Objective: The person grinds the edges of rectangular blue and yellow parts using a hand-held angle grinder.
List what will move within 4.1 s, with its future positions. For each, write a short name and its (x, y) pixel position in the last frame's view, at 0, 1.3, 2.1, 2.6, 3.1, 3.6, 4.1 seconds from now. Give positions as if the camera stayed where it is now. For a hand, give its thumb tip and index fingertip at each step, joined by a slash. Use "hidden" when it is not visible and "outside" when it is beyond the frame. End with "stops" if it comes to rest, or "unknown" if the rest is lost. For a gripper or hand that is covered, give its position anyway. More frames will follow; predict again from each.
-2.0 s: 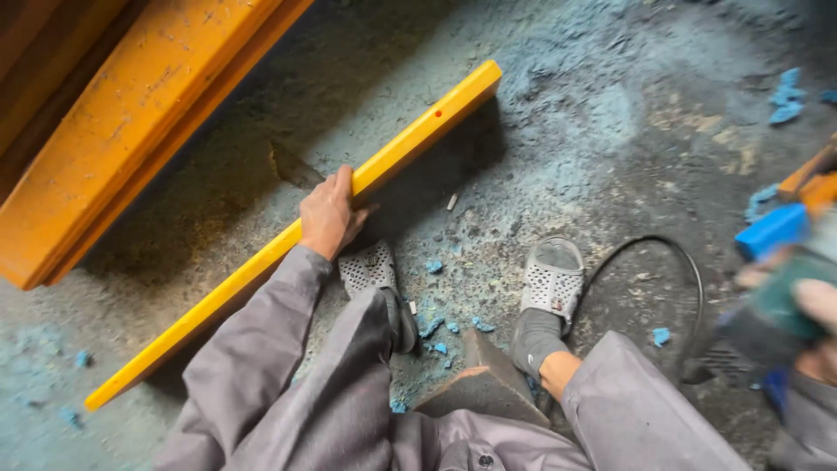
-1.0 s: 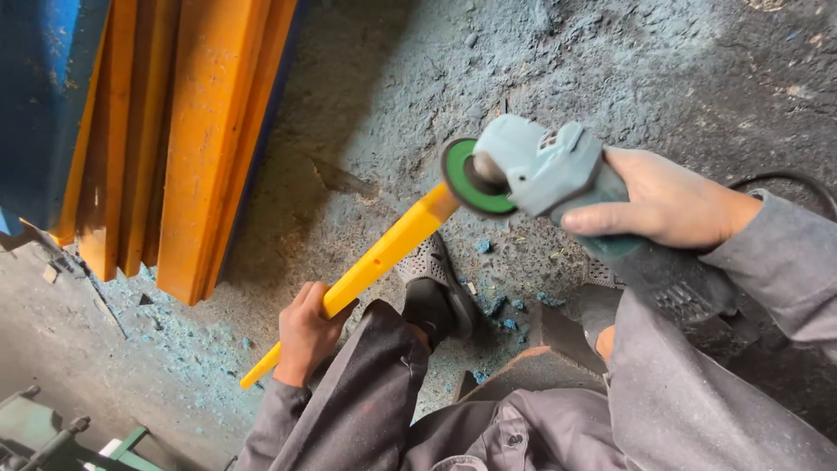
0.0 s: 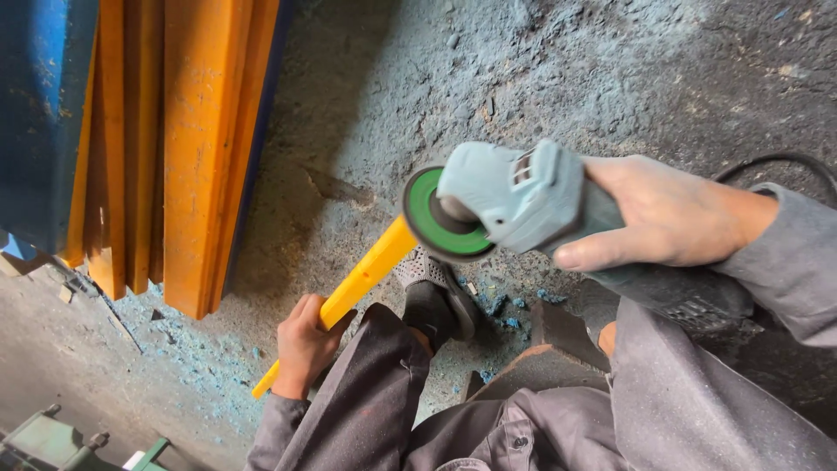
long yellow plastic bar: (353, 290) (356, 299) (391, 196) (419, 190) (413, 194) (407, 199) (413, 192)
angle grinder with green disc: (565, 216) (574, 227) (756, 218) (731, 211) (493, 207) (709, 18) (510, 174)
left hand: (353, 311)/(327, 313) (355, 323)/(334, 318) (400, 214)/(383, 200) (465, 168)/(446, 148) (421, 204)/(402, 196) stops
right hand: (556, 263)/(527, 192) (572, 270)/(549, 214) (720, 272)/(708, 207) (679, 246)/(741, 158) (490, 239)/(512, 184) (665, 86)/outside (503, 210)/(533, 151)

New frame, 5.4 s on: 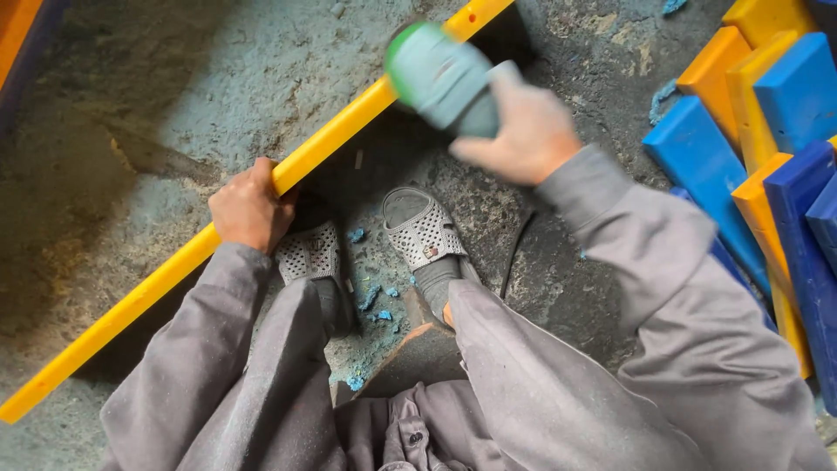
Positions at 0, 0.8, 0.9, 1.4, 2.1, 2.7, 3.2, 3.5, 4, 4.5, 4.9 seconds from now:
long yellow plastic bar: (277, 181) (280, 181) (278, 180) (290, 182) (345, 91) (324, 121) (269, 137) (307, 125) (289, 132) (285, 133) (312, 127)
angle grinder with green disc: (468, 107) (526, 70) (575, 40) (614, 166) (671, 65) (549, 99) (307, 180) (265, 195) (597, 63) (443, 144) (275, 203)
left hand: (295, 185)/(275, 176) (297, 188)/(276, 176) (294, 189)/(271, 180) (250, 233)/(233, 213) (291, 123)/(290, 104) (183, 202)/(166, 202) (172, 175)/(169, 173) (176, 173)/(174, 173) (175, 188)/(163, 189) (181, 190)/(167, 184) (185, 174)/(180, 176)
right hand: (457, 145)/(492, 84) (499, 111)/(542, 53) (551, 72)/(602, 5) (596, 173)/(622, 130) (640, 88)/(691, 42) (521, 126)/(572, 79) (302, 217)/(314, 160) (267, 227)/(267, 162) (561, 90)/(608, 38) (425, 174)/(458, 120) (277, 234)/(278, 173)

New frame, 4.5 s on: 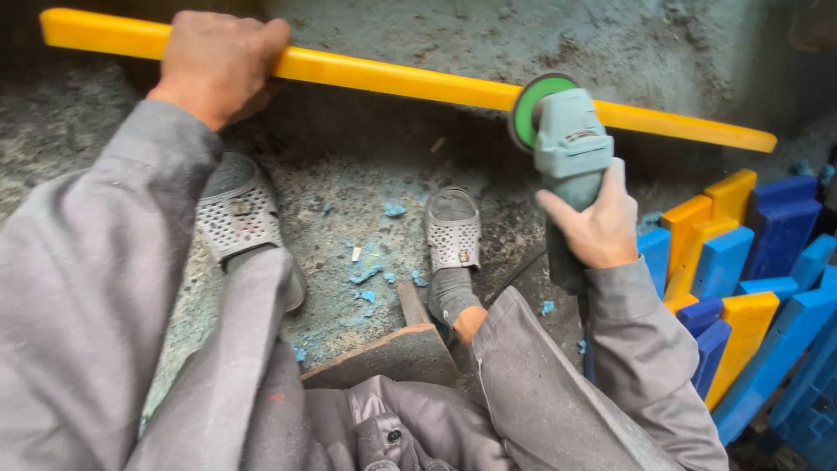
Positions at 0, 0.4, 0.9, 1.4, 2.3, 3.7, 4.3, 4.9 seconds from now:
long yellow plastic bar: (412, 82) (451, 95) (426, 87) (433, 84) (389, 91) (334, 116) (350, 110) (330, 108)
angle grinder with green disc: (573, 177) (416, 146) (634, 186) (623, 179) (571, 192) (148, 116) (245, 144) (408, 193)
left hand: (267, 69)/(260, 54) (283, 56)/(279, 55) (268, 72)/(262, 56) (263, 73)/(247, 56) (174, 36)/(179, 31) (111, 58)/(82, 20) (129, 74)/(97, 31) (113, 84)/(100, 37)
right hand: (545, 193)/(593, 165) (396, 176)/(439, 122) (601, 198)/(649, 176) (588, 189)/(642, 168) (541, 211)/(574, 164) (136, 163)/(158, 86) (217, 184)/(263, 112) (375, 209)/(424, 170)

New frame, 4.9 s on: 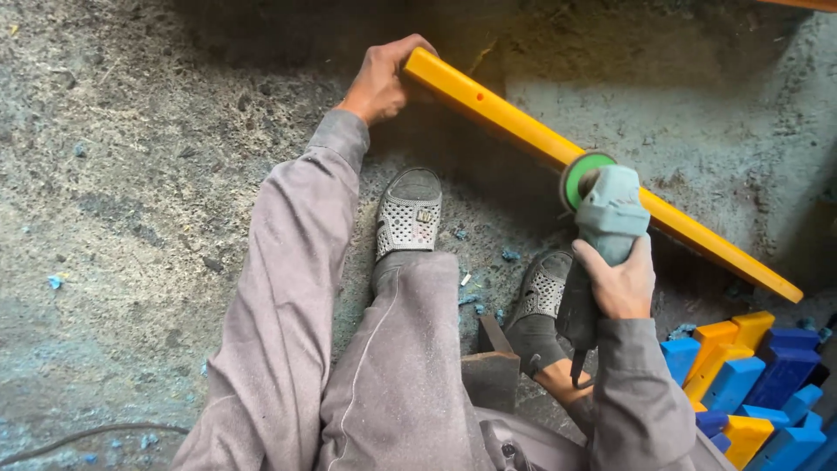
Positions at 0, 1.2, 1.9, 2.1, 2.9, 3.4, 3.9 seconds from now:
long yellow plastic bar: (575, 164) (582, 162) (594, 166) (604, 169) (644, 193) (625, 194) (628, 188)
angle grinder with green disc: (605, 242) (504, 149) (639, 255) (548, 183) (791, 428) outside outside
left hand: (411, 90)/(433, 60) (438, 89)/(433, 57) (425, 85)/(433, 53) (434, 88)/(435, 53) (437, 93)/(446, 53) (539, 160)/(548, 130) (663, 233)/(677, 204)
right hand: (578, 246)/(618, 229) (472, 172)/(525, 127) (610, 249)/(651, 241) (516, 197)/(570, 165) (800, 427)/(781, 410) outside outside

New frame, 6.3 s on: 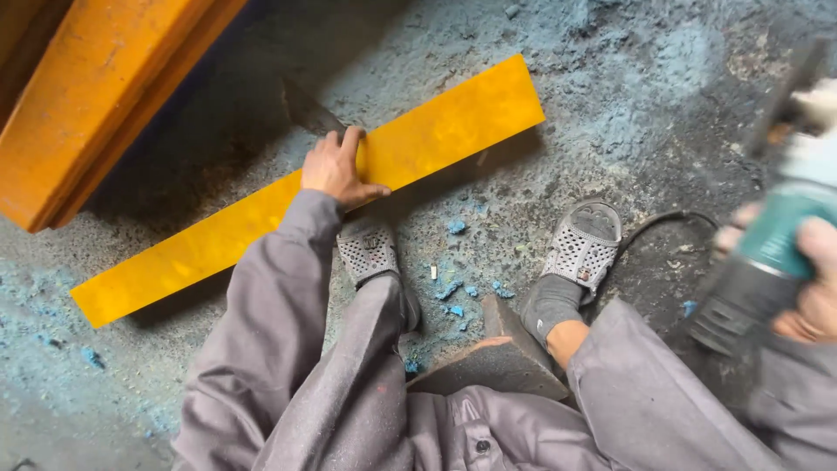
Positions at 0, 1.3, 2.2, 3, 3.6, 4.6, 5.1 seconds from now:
long yellow plastic bar: (314, 190) (359, 237) (345, 232) (355, 219) (379, 164) (354, 170) (357, 164)
angle grinder with green disc: (787, 216) (638, 217) (627, 213) (627, 209) (745, 220) (455, 192) (761, 51)
left hand: (386, 184)/(359, 127) (332, 273)/(314, 257) (324, 268)/(297, 258) (323, 262)/(299, 251) (481, 113)/(485, 98) (350, 191)/(341, 175) (349, 184)/(336, 170)
right hand: (833, 233)/(798, 221) (638, 235)/(602, 185) (644, 236)/(590, 175) (625, 220)/(591, 176) (728, 243)/(724, 204) (447, 228)/(478, 175) (704, 81)/(808, 35)

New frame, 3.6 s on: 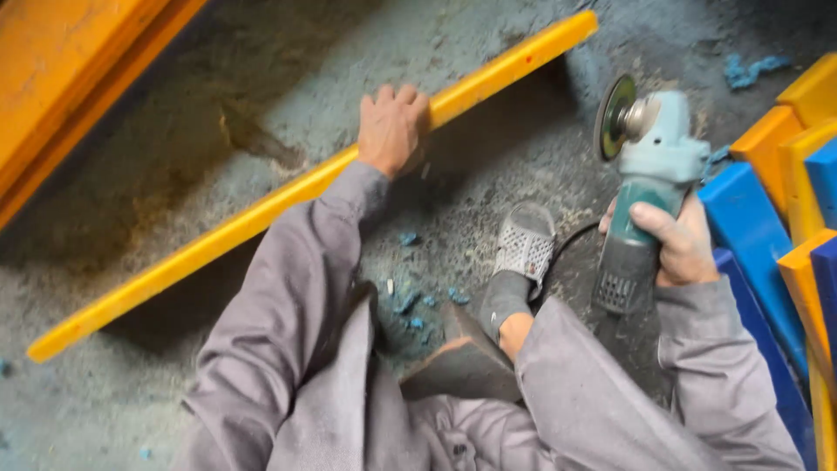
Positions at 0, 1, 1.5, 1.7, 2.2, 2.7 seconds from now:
long yellow plastic bar: (327, 177) (301, 186) (304, 180) (299, 182) (288, 190) (310, 176)
angle grinder with green disc: (647, 190) (403, 192) (637, 58) (566, 91) (388, 178) (652, 45)
left hand: (419, 124)/(422, 109) (298, 207)/(288, 192) (297, 201)/(283, 187) (297, 202)/(283, 187) (298, 198)/(291, 181) (298, 205)/(285, 187)
right hand: (638, 209)/(630, 181) (398, 227)/(422, 174) (599, 84)/(667, 45) (538, 117)/(594, 76) (385, 210)/(406, 156) (617, 70)/(680, 23)

